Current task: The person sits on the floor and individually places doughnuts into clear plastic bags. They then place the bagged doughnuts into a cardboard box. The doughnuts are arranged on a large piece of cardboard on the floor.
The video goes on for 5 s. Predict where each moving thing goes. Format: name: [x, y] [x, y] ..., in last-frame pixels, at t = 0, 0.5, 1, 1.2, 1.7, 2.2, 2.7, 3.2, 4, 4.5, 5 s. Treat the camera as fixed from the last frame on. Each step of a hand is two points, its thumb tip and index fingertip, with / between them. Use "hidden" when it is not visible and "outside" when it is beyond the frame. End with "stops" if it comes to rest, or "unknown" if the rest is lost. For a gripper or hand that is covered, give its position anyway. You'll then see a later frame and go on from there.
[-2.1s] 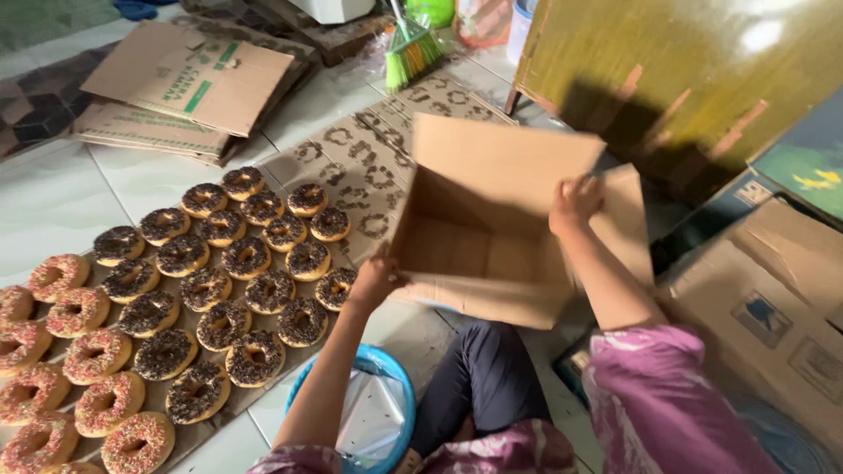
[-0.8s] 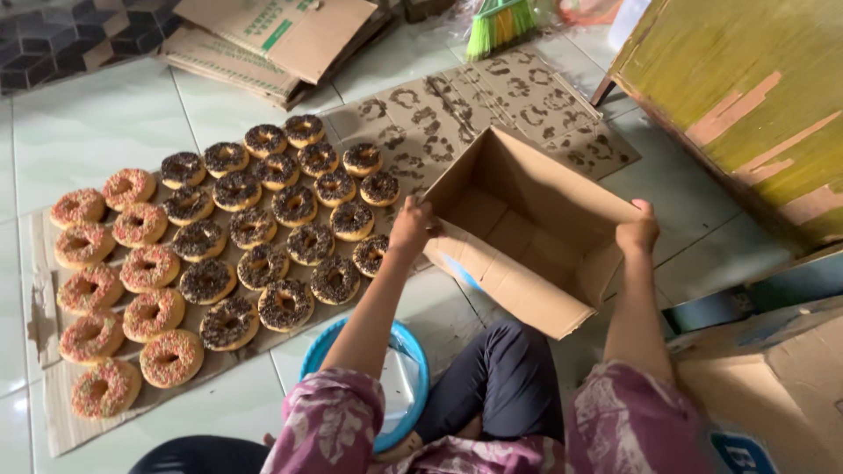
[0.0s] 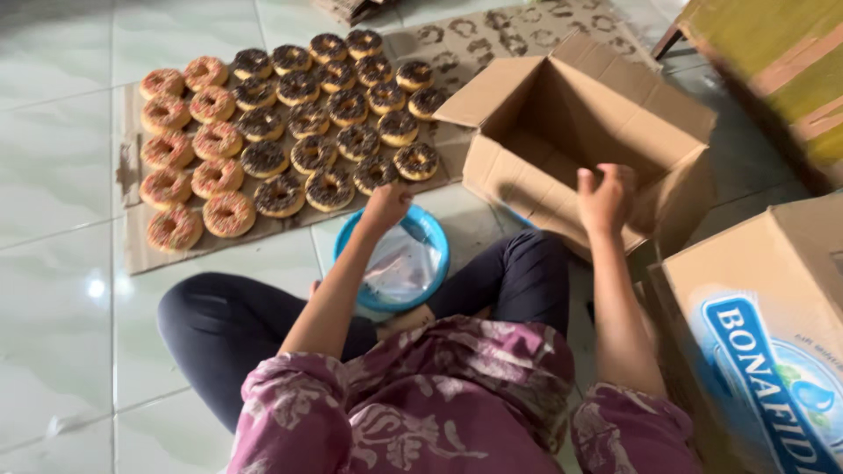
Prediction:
open cardboard box: [580, 151] [576, 160] [620, 179] [613, 188] stops
chocolate sprinkle doughnut: [416, 162] [416, 162] [416, 162] [416, 162] [416, 162] [416, 162] [416, 162] [416, 162] [416, 162] [427, 166] [389, 190]
clear plastic bag: hidden hidden hidden hidden [384, 237] [399, 255] [381, 226] [392, 236] [336, 198] [341, 190] [372, 180]
left hand: [407, 201]/[415, 195] [392, 264]/[388, 259] [395, 246]/[387, 257] [387, 234]/[385, 236] [383, 228]/[365, 196] [383, 216]/[385, 227] [377, 204]/[395, 208] [348, 200]/[368, 196] [296, 172]/[321, 183] [296, 176]/[324, 188] [354, 185]/[337, 163]
right hand: [582, 174]/[602, 168] [530, 207]/[549, 212] [543, 206]/[560, 214] [525, 200]/[545, 199] [400, 225]/[396, 222] [420, 215]/[413, 238] [368, 197]/[325, 200] [354, 231]/[366, 204] [425, 184]/[444, 153] [420, 180]/[460, 146] [388, 213]/[430, 163]

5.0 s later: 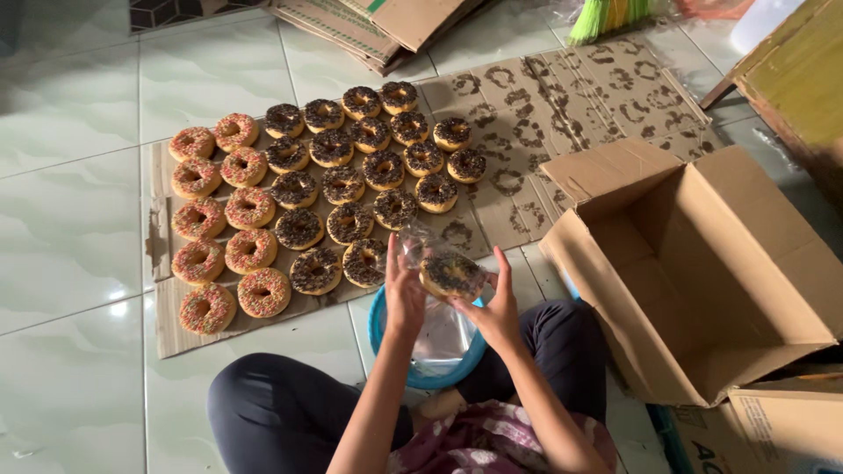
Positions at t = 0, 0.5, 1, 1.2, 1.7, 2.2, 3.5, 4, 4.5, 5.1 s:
chocolate sprinkle doughnut: [452, 275] [446, 276] [426, 274] [430, 273] [422, 278] [441, 269] [425, 264] [431, 268] [413, 272] [469, 315]
clear plastic bag: [432, 261] [448, 275] [430, 278] [434, 278] [422, 287] [439, 278] [425, 272] [431, 275] [413, 278] [468, 308]
left hand: [413, 267]/[391, 236] [438, 282]/[432, 258] [425, 281]/[412, 261] [430, 287]/[423, 266] [375, 267]/[426, 253] [397, 254]/[447, 250] [384, 247]/[430, 245] [391, 250]/[431, 247] [368, 262]/[418, 252] [435, 282]/[436, 281]
right hand: [452, 302]/[496, 245] [448, 309]/[492, 268] [480, 288]/[467, 294] [474, 290]/[470, 290] [443, 328]/[441, 322] [433, 333]/[437, 326] [429, 333]/[430, 324] [423, 336]/[430, 333] [521, 296]/[519, 272] [486, 285]/[491, 282]

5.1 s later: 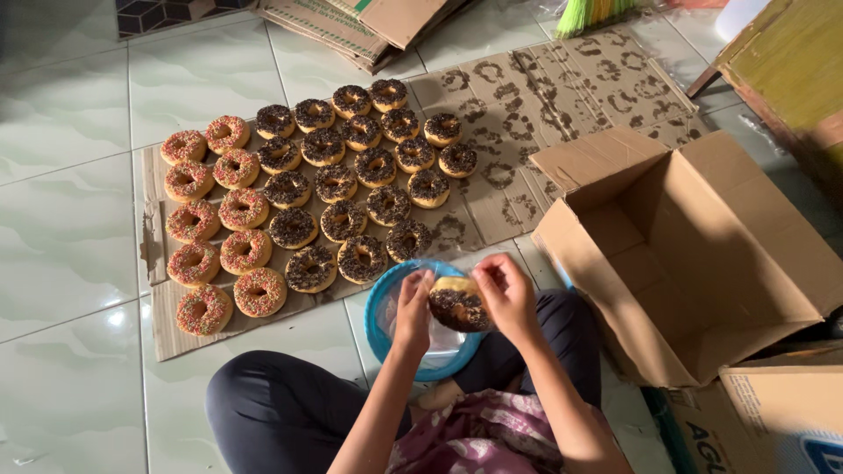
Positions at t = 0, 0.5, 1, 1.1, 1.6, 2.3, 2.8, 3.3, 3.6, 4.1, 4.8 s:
chocolate sprinkle doughnut: [460, 304] [461, 302] [467, 302] [466, 299] [461, 280] [475, 279] [649, 198] hidden hidden hidden hidden
clear plastic bag: [458, 298] [461, 294] [467, 289] [466, 287] [461, 275] [478, 273] [649, 192] hidden hidden hidden hidden
left hand: [426, 273]/[426, 273] [426, 262]/[432, 266] [439, 267]/[441, 269] [430, 264]/[430, 266] [431, 265]/[423, 269] [466, 268]/[470, 254] [570, 231]/[579, 216] [563, 251]/[573, 244] [516, 262]/[517, 245] [419, 316]/[414, 307] [429, 302]/[405, 274]
right hand: [475, 273]/[479, 270] [494, 278]/[483, 278] [496, 273]/[491, 267] [498, 273]/[494, 267] [501, 269]/[492, 260] [546, 247]/[547, 235] [633, 211]/[644, 202] [548, 242]/[555, 240] [561, 229]/[568, 230] [470, 267]/[466, 269] [433, 294]/[435, 292]

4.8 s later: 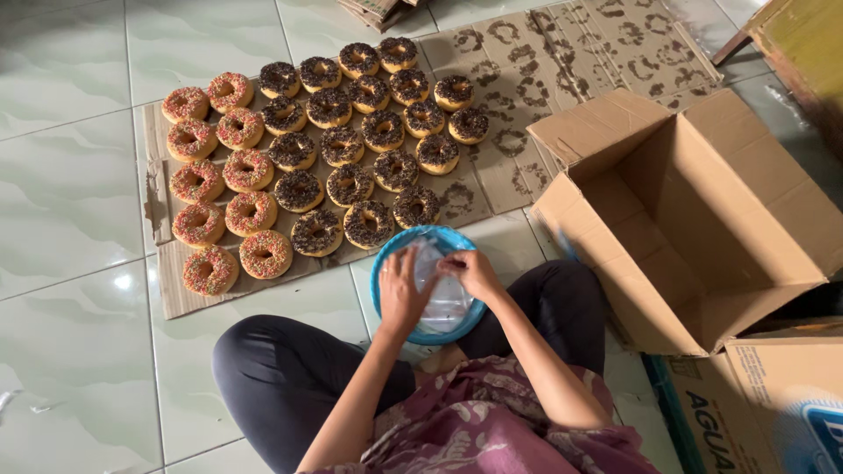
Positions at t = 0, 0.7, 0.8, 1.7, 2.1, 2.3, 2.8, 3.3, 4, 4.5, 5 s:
chocolate sprinkle doughnut: [437, 154] [437, 154] [437, 154] [437, 154] [437, 154] [437, 154] [437, 154] [437, 154] [455, 165] [455, 176] [480, 216]
clear plastic bag: [432, 274] [436, 283] [436, 283] [446, 277] [420, 232] [451, 237] [451, 271] [410, 245] [397, 247] [403, 244] [413, 212]
left hand: [436, 274]/[413, 246] [433, 254]/[429, 247] [431, 250]/[429, 247] [450, 251]/[458, 239] [462, 257]/[472, 240] [390, 232]/[420, 225] [420, 231]/[436, 224] [372, 221]/[387, 218] [372, 219]/[393, 220] [376, 222]/[399, 222] [362, 214]/[384, 213]
right hand: [440, 267]/[442, 265] [445, 262]/[438, 253] [443, 260]/[436, 252] [479, 240]/[452, 245] [471, 233]/[425, 220] [444, 265]/[436, 218] [416, 299]/[432, 230] [450, 252]/[444, 251] [437, 190]/[480, 156] [447, 200]/[486, 162] [488, 235]/[526, 191]

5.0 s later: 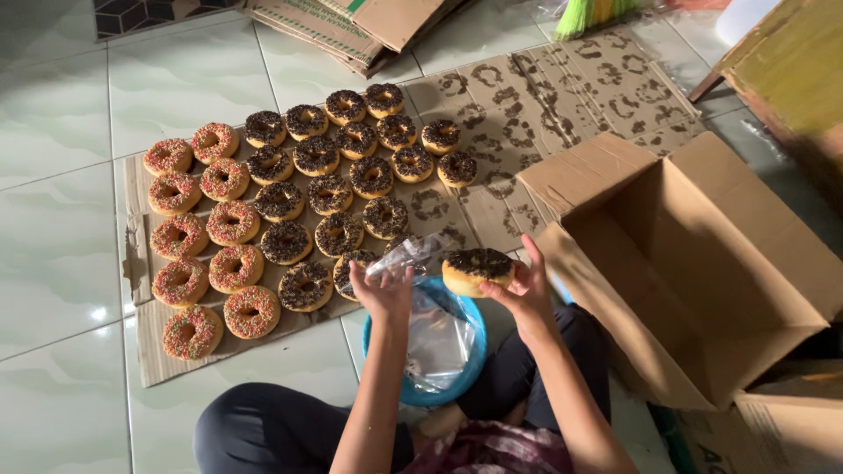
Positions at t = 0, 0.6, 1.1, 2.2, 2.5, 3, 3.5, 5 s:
chocolate sprinkle doughnut: [477, 271] [453, 302] [432, 280] [439, 287] [445, 290] [420, 300] [412, 290] [483, 318]
clear plastic bag: [406, 259] [442, 286] [439, 276] [438, 290] [445, 292] [419, 295] [411, 294] [480, 303]
left hand: [353, 266]/[375, 260] [418, 286]/[401, 259] [433, 288]/[428, 262] [392, 272]/[442, 258] [403, 272]/[439, 265] [381, 274]/[433, 265] [367, 281]/[419, 269] [445, 287]/[439, 291]
right hand: [486, 289]/[521, 238] [452, 336]/[497, 279] [493, 312]/[506, 286] [443, 351]/[447, 344] [442, 376]/[453, 376] [487, 296]/[493, 284] [504, 312]/[515, 275] [520, 292]/[509, 279]

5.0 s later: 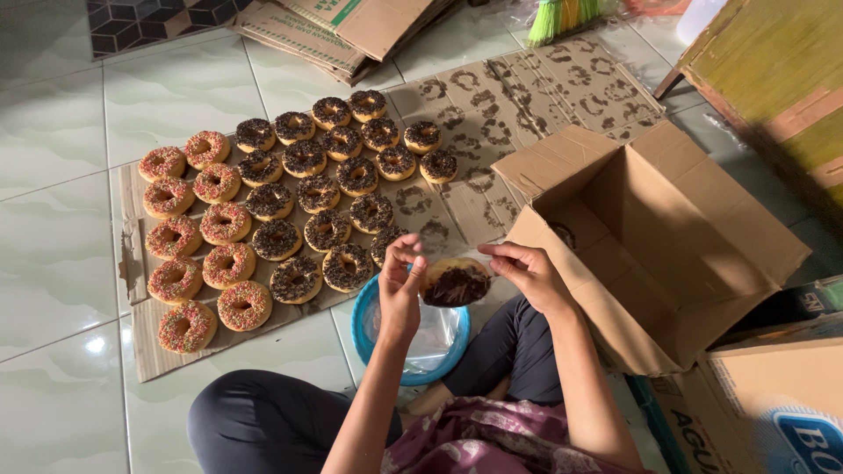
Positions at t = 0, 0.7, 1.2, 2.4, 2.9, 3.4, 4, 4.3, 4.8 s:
chocolate sprinkle doughnut: [456, 282] [480, 276] [605, 174] [563, 206] [572, 197] [580, 202] [595, 212] stops
clear plastic bag: [456, 274] [481, 270] [605, 170] [563, 202] [572, 193] [581, 198] [600, 207] stops
clear plastic bag: hidden hidden hidden hidden hidden hidden [417, 316] [411, 305] [430, 346]
left hand: [423, 258]/[418, 262] [434, 245]/[458, 246] [529, 180]/[521, 168] [542, 228]/[541, 226] [549, 225]/[550, 223] [415, 300]/[410, 291] [399, 322]/[403, 313] [420, 321]/[404, 302] [421, 293]/[413, 302]
right hand: [493, 264]/[484, 253] [513, 241]/[521, 227] [586, 195]/[604, 179] [555, 225]/[570, 194] [571, 209]/[575, 184] [577, 180]/[607, 155] [426, 291]/[436, 275] [414, 290]/[415, 283] [423, 312]/[417, 313]

